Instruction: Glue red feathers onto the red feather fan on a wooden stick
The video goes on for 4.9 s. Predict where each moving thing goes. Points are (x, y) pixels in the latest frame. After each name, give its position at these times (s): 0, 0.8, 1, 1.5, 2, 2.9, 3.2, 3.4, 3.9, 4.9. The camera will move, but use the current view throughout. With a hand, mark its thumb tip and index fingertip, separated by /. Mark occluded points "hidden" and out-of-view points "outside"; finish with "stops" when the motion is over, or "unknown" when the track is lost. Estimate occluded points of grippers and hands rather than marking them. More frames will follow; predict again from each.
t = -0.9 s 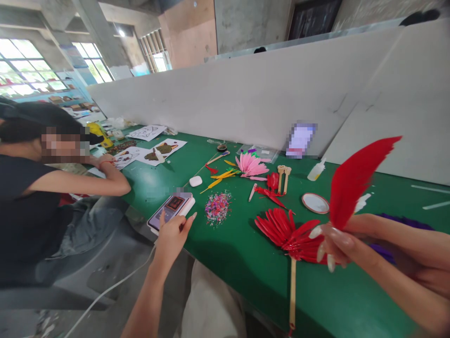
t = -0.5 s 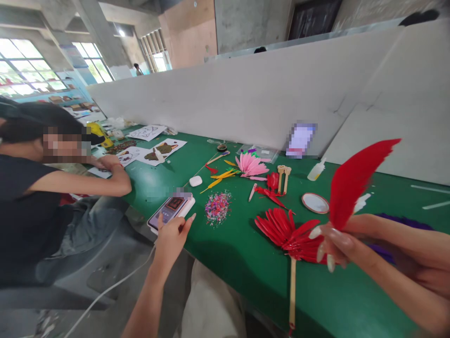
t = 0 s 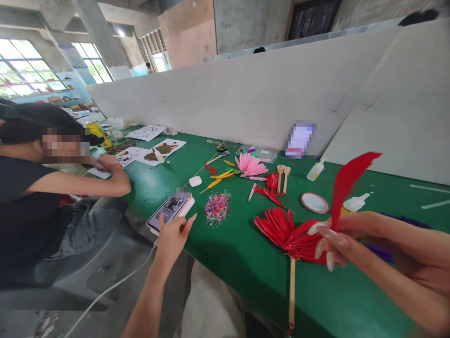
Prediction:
single red feather: (346, 183) (332, 206) (333, 202) (337, 199) (340, 198) (334, 198) (336, 197) (337, 197) (337, 186) (333, 170)
left hand: (193, 219)/(184, 234) (188, 218)/(183, 234) (189, 220)/(183, 236) (187, 218)/(183, 231) (183, 208)/(165, 190) (184, 207)/(170, 189) (186, 204)/(175, 187) (186, 204)/(174, 186) (206, 194)/(199, 178) (349, 175)/(359, 170)
right hand: (326, 241)/(323, 236) (329, 242)/(323, 238) (324, 241)/(320, 236) (328, 243)/(324, 238) (329, 240)/(326, 238) (323, 239)/(324, 237) (323, 239)/(326, 237) (324, 235)/(329, 234) (327, 218)/(323, 220) (319, 206)/(318, 212)

